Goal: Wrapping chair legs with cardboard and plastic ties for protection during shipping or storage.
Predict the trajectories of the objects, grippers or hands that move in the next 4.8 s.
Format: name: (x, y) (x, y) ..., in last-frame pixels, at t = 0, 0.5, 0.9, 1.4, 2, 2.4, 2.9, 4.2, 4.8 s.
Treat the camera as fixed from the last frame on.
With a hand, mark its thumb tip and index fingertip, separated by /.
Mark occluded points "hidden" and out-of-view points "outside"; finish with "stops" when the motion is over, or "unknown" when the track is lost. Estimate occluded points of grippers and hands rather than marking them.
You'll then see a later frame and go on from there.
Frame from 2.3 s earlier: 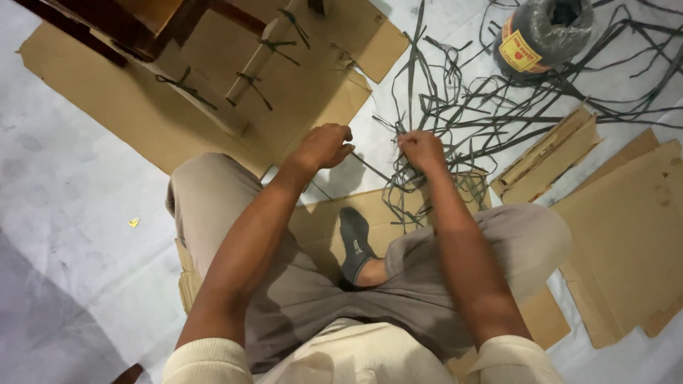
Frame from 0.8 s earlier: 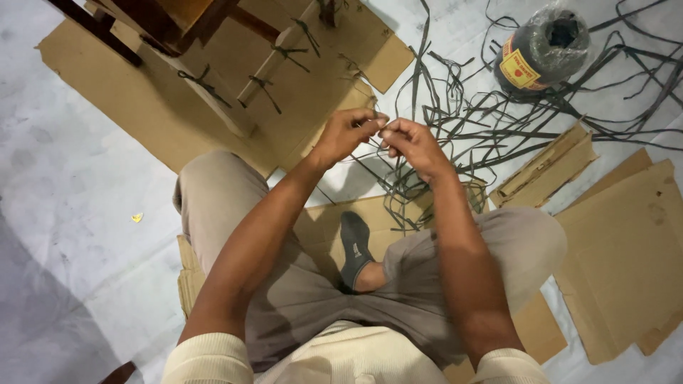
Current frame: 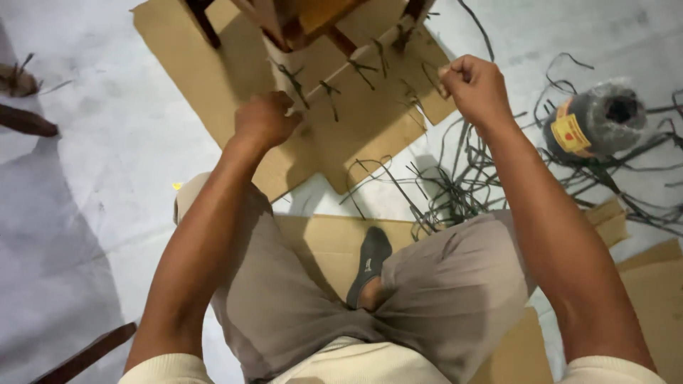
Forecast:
black plastic tie strip: (430, 77) (318, 81) (317, 95) (314, 99) (292, 104) (279, 116) (273, 126) (278, 116) (273, 116)
left hand: (305, 118)/(295, 110) (302, 100)/(282, 68) (284, 100)/(288, 60) (276, 96)/(279, 92) (258, 114)/(263, 107) (264, 113)/(262, 111) (268, 117)/(268, 116) (278, 126)/(279, 129) (263, 128)/(268, 118)
right hand: (441, 73)/(442, 80) (332, 82)/(330, 70) (328, 100)/(326, 95) (330, 110)/(333, 112) (318, 105)/(314, 98) (295, 121)/(298, 118) (283, 136)/(282, 131) (279, 111)/(281, 106) (282, 111)/(280, 105)

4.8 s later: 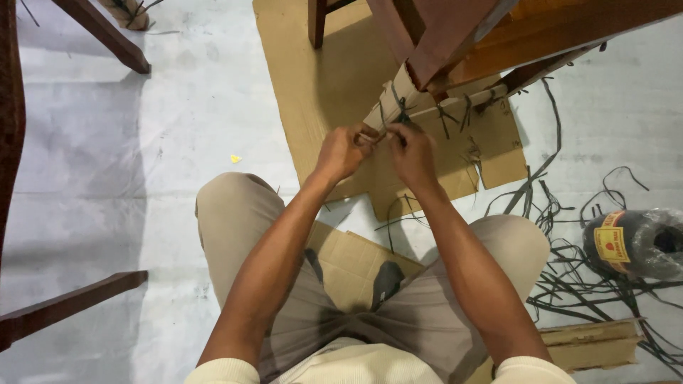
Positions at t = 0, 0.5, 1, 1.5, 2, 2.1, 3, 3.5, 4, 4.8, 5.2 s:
black plastic tie strip: (381, 135) (377, 126) (378, 122) (379, 122) (375, 127) (376, 127) (376, 119) (377, 114) (374, 118) (374, 125) (373, 124)
left hand: (368, 143)/(375, 135) (365, 116)/(373, 118) (373, 123)/(377, 131) (374, 129)/(379, 124) (368, 138)/(367, 136) (367, 138)/(367, 134) (355, 122)/(355, 120) (359, 104)/(357, 104) (355, 117)/(365, 109) (369, 134)/(369, 129) (372, 120)/(371, 123)
right hand: (391, 134)/(390, 128) (389, 135)/(387, 128) (386, 133)/(389, 126) (388, 135)/(384, 128) (388, 137)/(385, 129) (391, 137)/(391, 129) (397, 129)/(399, 128) (397, 137)/(396, 132) (386, 137)/(384, 130) stops

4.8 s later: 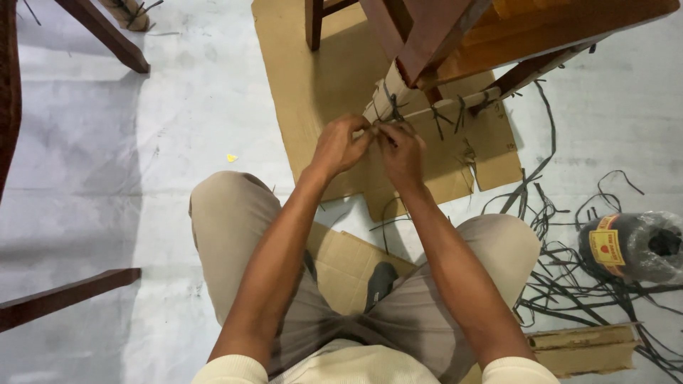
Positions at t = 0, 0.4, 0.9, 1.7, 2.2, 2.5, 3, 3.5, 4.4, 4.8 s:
black plastic tie strip: (375, 125) (373, 124) (375, 124) (375, 123) (371, 126) (372, 127) (373, 126) (376, 125) (385, 126) (391, 120)
left hand: (370, 133)/(370, 129) (372, 120)/(371, 123) (373, 116)/(372, 124) (371, 119)/(372, 129) (367, 119)/(366, 134) (370, 124)/(373, 131) (368, 120)/(367, 128) (365, 105)/(363, 110) (384, 117)/(386, 114) (380, 110)/(383, 121)
right hand: (381, 133)/(377, 124) (378, 134)/(379, 129) (379, 132)/(378, 133) (380, 130)/(381, 125) (376, 134)/(376, 128) (376, 136)/(374, 131) (376, 137)/(377, 134) (382, 144)/(383, 140) (377, 148)/(377, 150) (387, 150)/(383, 146)

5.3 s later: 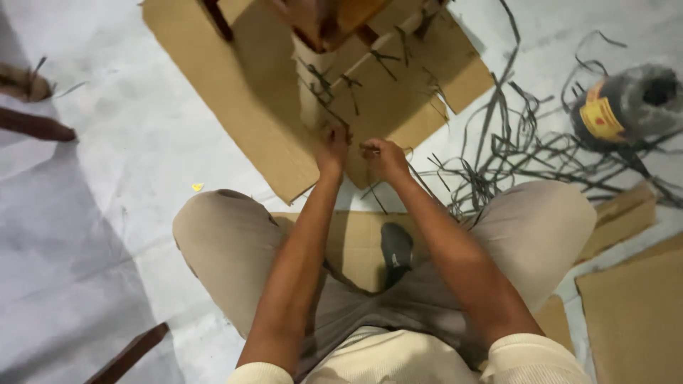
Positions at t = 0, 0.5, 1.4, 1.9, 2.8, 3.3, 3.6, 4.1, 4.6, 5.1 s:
black plastic tie strip: hidden (394, 141) (376, 142) (379, 142) (383, 147) (365, 144) (336, 124) (320, 84) (326, 85) (314, 80)
left hand: (339, 127)/(348, 136) (374, 148)/(371, 147) (360, 154)/(358, 157) (356, 155)/(353, 155) (376, 136)/(377, 143) (358, 134)/(364, 137) (317, 119)/(323, 136) (271, 85)/(274, 84) (279, 65)/(281, 42) (279, 79)/(280, 84)
right hand: (364, 153)/(363, 146) (392, 190)/(394, 186) (367, 187)/(360, 177) (416, 160)/(424, 149) (378, 161)/(375, 158) (367, 152)/(367, 156) (376, 127)/(380, 132) (375, 70)/(375, 70) (324, 75)/(320, 49) (328, 71)/(326, 77)

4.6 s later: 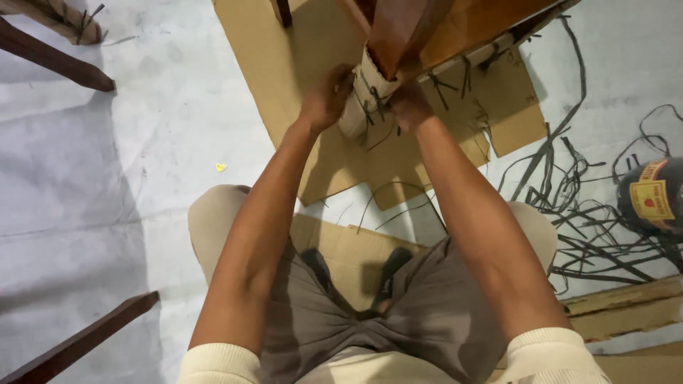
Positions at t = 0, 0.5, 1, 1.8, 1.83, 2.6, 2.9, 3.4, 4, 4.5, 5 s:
black plastic tie strip: (384, 110) (375, 102) (356, 119) (358, 125) (358, 125) (362, 126) (370, 128) (366, 131) (358, 128) (357, 123) (360, 121)
left hand: (350, 82)/(358, 61) (344, 94)/(343, 98) (345, 111)/(344, 115) (356, 124)/(357, 132) (356, 124)/(357, 130) (364, 136)/(364, 136) (366, 142)/(367, 136) (361, 144)/(359, 138) (353, 135)/(355, 135) (335, 111)/(348, 116) (352, 123)/(356, 128)
right hand: (383, 98)/(386, 72) (390, 96)/(386, 102) (372, 120)/(375, 130) (364, 136)/(365, 136) (363, 137)/(364, 137) (364, 125)/(370, 124) (373, 121)/(380, 125) (372, 130)/(365, 120) (369, 130)/(365, 125) (365, 128)/(364, 123) (364, 126)/(368, 120)

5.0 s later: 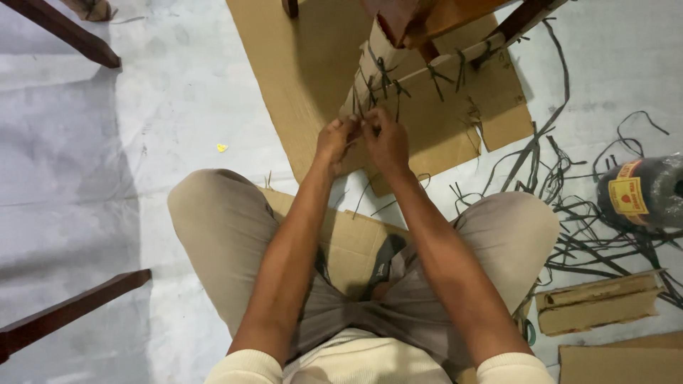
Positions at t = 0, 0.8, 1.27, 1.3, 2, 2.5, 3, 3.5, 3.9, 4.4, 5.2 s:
left hand: (352, 118)/(355, 124) (351, 123)/(351, 122) (341, 118)/(339, 119) (340, 118)/(337, 119) (329, 106)/(327, 111) (336, 123)/(335, 125) (352, 138)/(352, 143) (340, 98)/(354, 116) (357, 110)/(359, 114) (357, 108)/(357, 113) (354, 114)/(352, 118)
right hand: (364, 122)/(369, 116) (364, 131)/(360, 122) (380, 118)/(386, 112) (383, 117)/(390, 110) (393, 111)/(388, 104) (378, 123)/(374, 116) (368, 128)/(360, 116) (368, 123)/(366, 114) (365, 122)/(366, 117) (367, 118)/(370, 117) (366, 125)/(365, 116)

